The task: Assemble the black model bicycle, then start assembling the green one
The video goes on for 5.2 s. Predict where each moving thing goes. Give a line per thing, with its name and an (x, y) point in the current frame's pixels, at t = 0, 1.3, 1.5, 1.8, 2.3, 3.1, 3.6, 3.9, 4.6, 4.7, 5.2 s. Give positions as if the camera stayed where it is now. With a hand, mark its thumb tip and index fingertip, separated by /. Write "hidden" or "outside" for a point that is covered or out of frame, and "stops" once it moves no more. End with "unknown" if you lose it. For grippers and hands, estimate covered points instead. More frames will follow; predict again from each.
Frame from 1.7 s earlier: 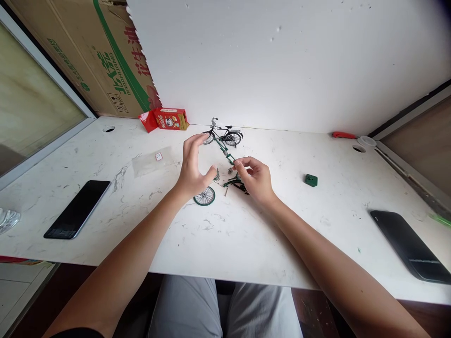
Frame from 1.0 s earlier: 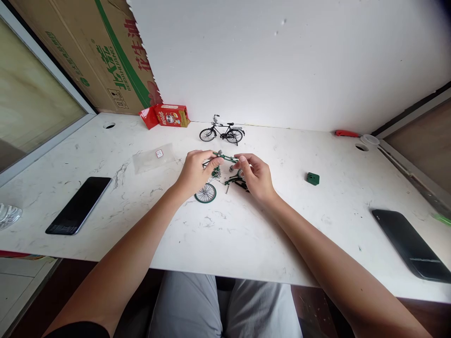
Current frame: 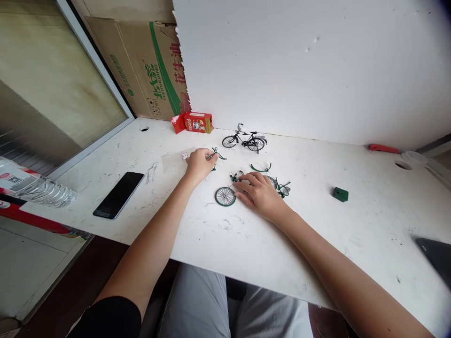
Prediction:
green model bicycle frame: (213, 156) (210, 170) stops
small silver model handlebar: hidden (233, 171) (245, 173) (248, 175) (248, 172) (249, 174) (250, 175) (248, 175) (238, 172) stops
small dark screwdriver: (260, 193) (260, 193) (260, 193) (260, 193) (260, 193) (260, 193) (260, 193) (260, 193) (263, 191) (264, 190) (263, 174)
left hand: (219, 155)/(215, 160) (235, 170)/(240, 169) (245, 177)/(250, 170) (250, 178)/(251, 177) (244, 172)/(249, 172) (246, 174)/(251, 171) (247, 177)/(251, 176) (246, 176)/(252, 172) (244, 173)/(245, 169) stops
right hand: (237, 193)/(234, 185) (251, 176)/(253, 173) (257, 172)/(261, 163) (256, 173)/(257, 165) (256, 172)/(255, 173) (254, 172)/(253, 177) (254, 173)/(255, 178) (254, 172)/(253, 177) (258, 193)/(265, 194) (258, 193)/(262, 194) (262, 177)/(264, 182)

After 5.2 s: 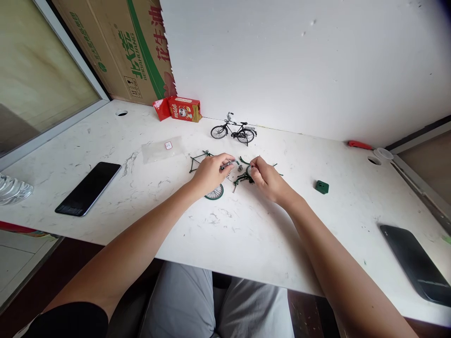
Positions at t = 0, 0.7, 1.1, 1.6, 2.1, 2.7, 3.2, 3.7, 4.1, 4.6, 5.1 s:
small silver model handlebar: (227, 164) (230, 161) (230, 162) (230, 163) (230, 163) (233, 166) (234, 170) stops
small dark screwdriver: (252, 166) (250, 165) (250, 162) (251, 162) (252, 162) (253, 165) (249, 172) (257, 171) (254, 171) (259, 174) (254, 174)
left hand: (234, 167)/(236, 161) (233, 159)/(235, 158) (233, 157)/(239, 160) (234, 158)/(238, 160) (234, 158)/(237, 160) (240, 162)/(241, 164) (244, 167)/(244, 173) stops
right hand: (251, 169)/(252, 174) (250, 161)/(250, 162) (251, 161)/(250, 161) (250, 162)/(248, 162) (250, 164)/(248, 163) (251, 165)/(248, 162) (247, 168)/(239, 171) (253, 166)/(247, 163) (251, 165)/(248, 162) (253, 167)/(245, 162) (252, 168)/(241, 162)

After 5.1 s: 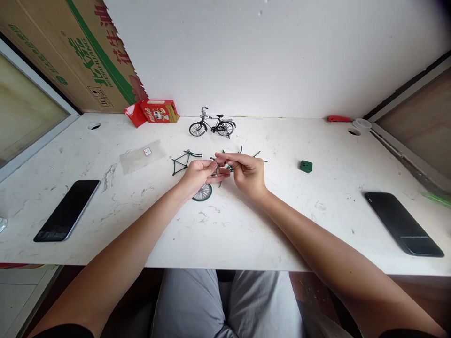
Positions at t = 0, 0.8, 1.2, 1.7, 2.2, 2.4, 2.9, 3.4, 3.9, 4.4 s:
right hand: (231, 160)/(218, 155) (232, 163)/(216, 150) (228, 164)/(215, 148) (230, 154)/(231, 153) (233, 152)/(235, 151) (232, 152)/(234, 153) (229, 156)/(231, 149) (226, 156)/(230, 157) (228, 156)/(229, 160) (230, 157)/(225, 153)

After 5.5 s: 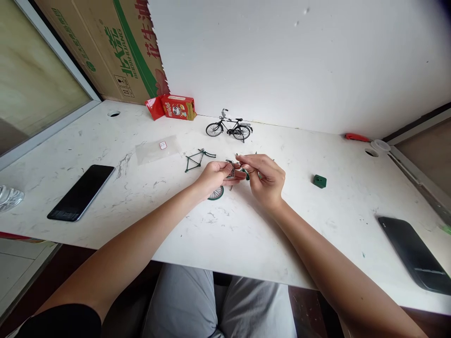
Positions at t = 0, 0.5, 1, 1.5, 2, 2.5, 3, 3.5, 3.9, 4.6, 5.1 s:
small silver model handlebar: (232, 170) (230, 171) (232, 171) (232, 171) (233, 171) (233, 172) (233, 172) (234, 172) (230, 169) (226, 166) (225, 164)
small dark screwdriver: (243, 168) (241, 170) (244, 168) (244, 169) (244, 170) (245, 173) (245, 172) (247, 174) (226, 196) (239, 216) (240, 168)
left hand: (236, 164)/(241, 169) (237, 164)/(240, 172) (238, 164)/(243, 171) (236, 165)/(241, 171) (238, 164)/(243, 171) (240, 166)/(244, 170) (238, 166)/(243, 173) (240, 166)/(243, 173) (233, 162)/(236, 168) (229, 157)/(232, 161) (230, 158)/(232, 161)
right hand: (248, 165)/(240, 158) (242, 165)/(242, 168) (247, 164)/(238, 162) (254, 167)/(239, 163) (244, 165)/(237, 163) (246, 166)/(243, 162) (246, 163)/(243, 167) (245, 164)/(236, 162) (237, 166)/(231, 164) (242, 222)/(236, 217) (239, 168)/(240, 171)

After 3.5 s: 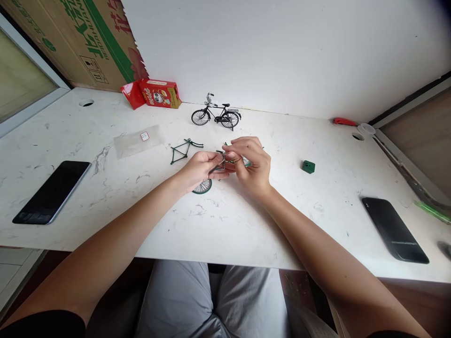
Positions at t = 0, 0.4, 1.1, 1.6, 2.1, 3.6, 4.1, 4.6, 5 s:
small silver model handlebar: (222, 161) (217, 158) (214, 155) (212, 153) (217, 155) (217, 158) (217, 157) (215, 153) (216, 153)
small dark screwdriver: (234, 161) (214, 187) (228, 206) (227, 156) (233, 146) (229, 152) (228, 152) (226, 150) (231, 152)
left hand: (227, 155)/(231, 161) (221, 151)/(223, 156) (216, 146)/(219, 150) (217, 146)/(220, 150) (221, 150)/(226, 154) (219, 153)/(228, 156) (221, 152)/(226, 154) (219, 149)/(223, 150) (223, 149)/(222, 152)
right hand: (231, 151)/(222, 150) (224, 154)/(218, 153) (231, 212)/(225, 207) (225, 156)/(227, 160) (237, 139)/(238, 135) (239, 153)/(222, 144) (239, 151)/(225, 141) (233, 150)/(224, 138) (232, 152)/(227, 140)

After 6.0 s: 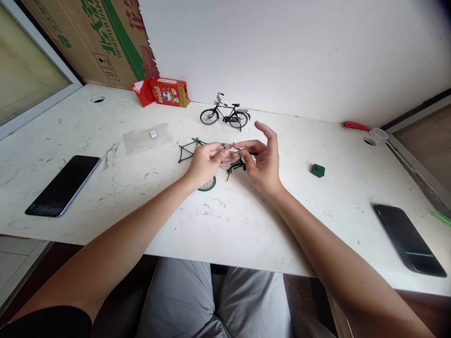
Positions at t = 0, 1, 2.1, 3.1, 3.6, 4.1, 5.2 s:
small silver model handlebar: (226, 150) (223, 151) (221, 147) (215, 142) (213, 141) stops
small dark screwdriver: (239, 151) (242, 152) (243, 157) (246, 161) (249, 155) (246, 159) (251, 148)
left hand: (234, 148)/(233, 149) (227, 152)/(232, 153) (221, 145)/(225, 148) (212, 145)/(219, 140) (212, 146)/(214, 132) (211, 146)/(212, 128) (214, 143)/(216, 138)
right hand: (245, 151)/(258, 120) (242, 150)/(237, 151) (241, 160)/(234, 159) (246, 167)/(241, 167) (247, 161)/(244, 162) (244, 163)/(241, 164) (247, 153)/(245, 153)

